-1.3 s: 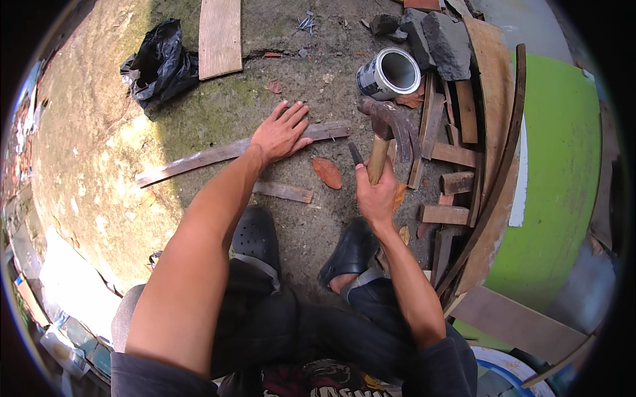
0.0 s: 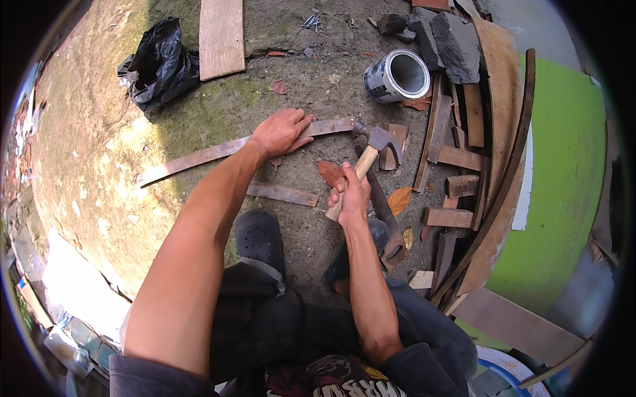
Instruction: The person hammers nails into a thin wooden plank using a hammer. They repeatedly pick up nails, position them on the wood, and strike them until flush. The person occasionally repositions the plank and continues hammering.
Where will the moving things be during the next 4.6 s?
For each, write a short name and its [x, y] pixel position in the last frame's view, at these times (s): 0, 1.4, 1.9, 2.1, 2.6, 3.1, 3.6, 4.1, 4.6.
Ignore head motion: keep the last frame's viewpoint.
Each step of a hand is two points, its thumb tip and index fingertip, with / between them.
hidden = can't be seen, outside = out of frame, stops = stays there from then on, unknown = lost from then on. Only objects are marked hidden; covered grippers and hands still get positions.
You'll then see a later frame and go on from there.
long thin wooden plank: [244, 145] [189, 122] [194, 69] [196, 70] [187, 84] [180, 110] [224, 140] [219, 129] [218, 131]
claw hammer with wooden handle: [365, 163] [395, 151] [359, 143] [338, 142] [354, 140] [358, 149] [361, 161] [355, 151] [339, 129]
left hand: [310, 139]/[311, 117] [277, 125]/[262, 108] [281, 119]/[271, 104] [283, 117]/[273, 103] [274, 126]/[260, 110] [261, 130]/[238, 112] [248, 140]/[243, 117] [244, 115]/[251, 99] [248, 129]/[250, 100]
right hand: [348, 163]/[347, 173] [375, 156]/[378, 166] [345, 157]/[354, 155] [337, 157]/[347, 156] [341, 154]/[349, 152] [341, 158]/[343, 163] [346, 164]/[344, 171] [341, 156]/[343, 165] [325, 137]/[330, 146]

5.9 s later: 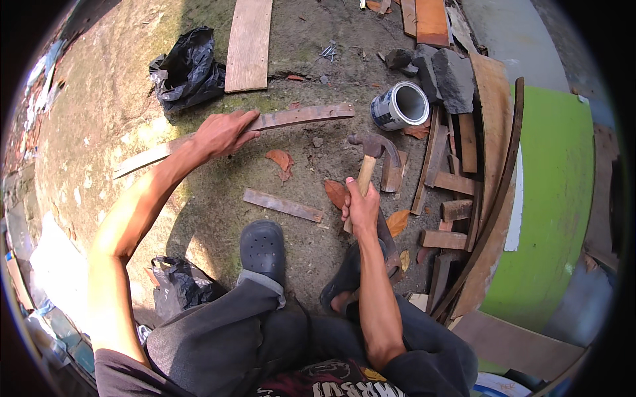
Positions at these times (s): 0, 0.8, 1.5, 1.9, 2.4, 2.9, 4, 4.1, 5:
long thin wooden plank: [234, 129] [211, 79] [206, 86] [222, 127] [232, 140] [227, 141] [228, 136] [228, 133] [237, 131]
claw hammer with wooden handle: [367, 171] [361, 139] [359, 132] [370, 172] [367, 169] [334, 163] [354, 143] [332, 163] [356, 167]
left hand: [255, 135]/[252, 115] [276, 106]/[261, 104] [268, 110]/[259, 103] [242, 136]/[248, 116] [254, 148]/[256, 120] [253, 149]/[254, 121] [258, 146]/[260, 119] [260, 144]/[264, 116] [276, 141]/[267, 126]
right hand: [350, 178]/[352, 188] [349, 152]/[356, 150] [352, 149]/[360, 148] [357, 176]/[357, 184] [352, 168]/[348, 176] [318, 169]/[318, 178] [339, 162]/[347, 162] [332, 184]/[340, 183] [346, 181]/[356, 187]

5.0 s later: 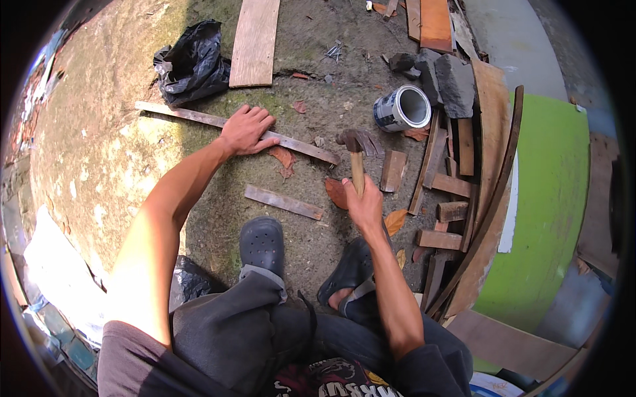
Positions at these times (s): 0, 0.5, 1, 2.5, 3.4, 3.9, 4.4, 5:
long thin wooden plank: [238, 127] [239, 128] [245, 123] [257, 112] [261, 111] [284, 137] [312, 158] [314, 179]
claw hammer with wooden handle: [357, 167] [349, 153] [364, 144] [341, 175] [358, 181] [358, 194] [354, 201] [354, 201]
left hand: [277, 138]/[269, 123] [276, 149]/[262, 130] [274, 150]/[263, 128] [279, 143]/[273, 119] [285, 145]/[277, 120] [313, 142]/[282, 137] [340, 141]/[299, 166] [368, 159]/[334, 181]
right hand: [346, 180]/[356, 186] [341, 170]/[348, 171] [352, 158]/[357, 163] [347, 188]/[352, 186] [351, 198]/[353, 201] [354, 201]/[363, 197] [405, 163]/[399, 161] [412, 154]/[412, 158]

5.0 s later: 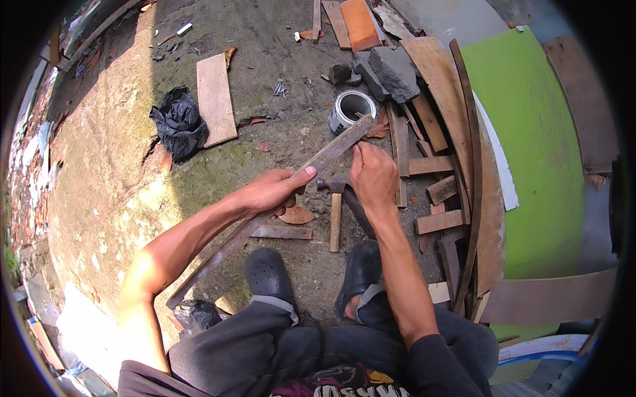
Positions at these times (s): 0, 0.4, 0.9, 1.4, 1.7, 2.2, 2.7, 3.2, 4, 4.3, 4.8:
long thin wooden plank: [276, 198] [274, 144] [230, 142] [170, 167] [189, 171] [231, 211] [239, 216] stops
claw hammer with wooden handle: [336, 211] [336, 211] [336, 211] [336, 211] [336, 211] [331, 210] [335, 201] [331, 185] [329, 169] [325, 144] [312, 147]
left hand: [314, 167]/[296, 196] [311, 105]/[285, 142] [257, 102]/[240, 135] [212, 117]/[177, 134] [231, 132]/[200, 141] [264, 189]/[250, 185] [270, 197]/[262, 176] [271, 197]/[263, 176] unknown
right hand: [356, 148]/[360, 151] [358, 80]/[362, 87] [297, 42]/[298, 51] [272, 40]/[261, 65] [293, 66]/[276, 90] [327, 212]/[344, 217] [327, 197]/[327, 197] [322, 185]/[329, 182] [325, 177]/[327, 171] [321, 151]/[326, 144] [314, 159]/[318, 142]

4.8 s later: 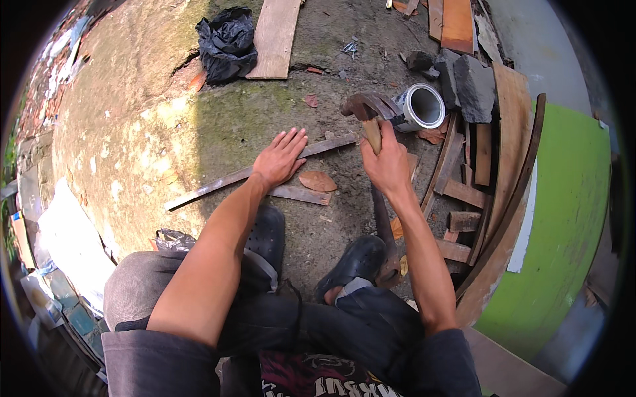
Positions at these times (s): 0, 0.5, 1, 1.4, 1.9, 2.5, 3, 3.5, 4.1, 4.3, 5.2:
long thin wooden plank: [260, 167] [256, 163] [257, 163] [256, 162] [255, 161] [254, 156] [256, 150] stops
claw hammer with wooden handle: [373, 132] [366, 115] [359, 175] [384, 105] [390, 115] [388, 109] [406, 120] [372, 164] [317, 179] [308, 174] [386, 169]
left hand: [304, 161]/[304, 137] [302, 152]/[302, 128] [305, 151]/[304, 127] [304, 152]/[303, 128] [304, 152]/[304, 129] [301, 151]/[304, 124] [302, 149]/[307, 119] [302, 152]/[309, 120] [298, 150]/[305, 119] [292, 149]/[302, 117] unknown
right hand: [366, 141]/[376, 125] [363, 123]/[374, 110] [369, 186]/[371, 174] [380, 111]/[393, 98] [382, 122]/[393, 109] [380, 118]/[392, 103] [394, 124]/[400, 124] [362, 159]/[366, 160] [316, 187]/[326, 170] [310, 181]/[322, 163] [398, 159]/[381, 163]

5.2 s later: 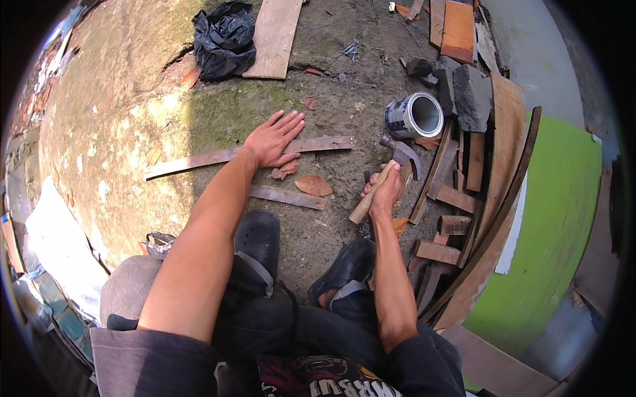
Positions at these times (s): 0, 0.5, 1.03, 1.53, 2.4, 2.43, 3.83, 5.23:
long thin wooden plank: [249, 152] [249, 152] [248, 151] [247, 150] [247, 149] [247, 149] [283, 113] [237, 102]
claw hammer with wooden handle: [384, 176] [381, 169] [349, 175] [354, 171] [356, 165] [359, 166] [340, 208] [340, 208]
right hand: [395, 165]/[377, 168] [395, 157]/[376, 161] [352, 157]/[343, 169] [348, 163]/[349, 167] [351, 164]/[364, 152] [356, 164]/[365, 155] [394, 109]/[392, 114] [364, 88]/[359, 96]

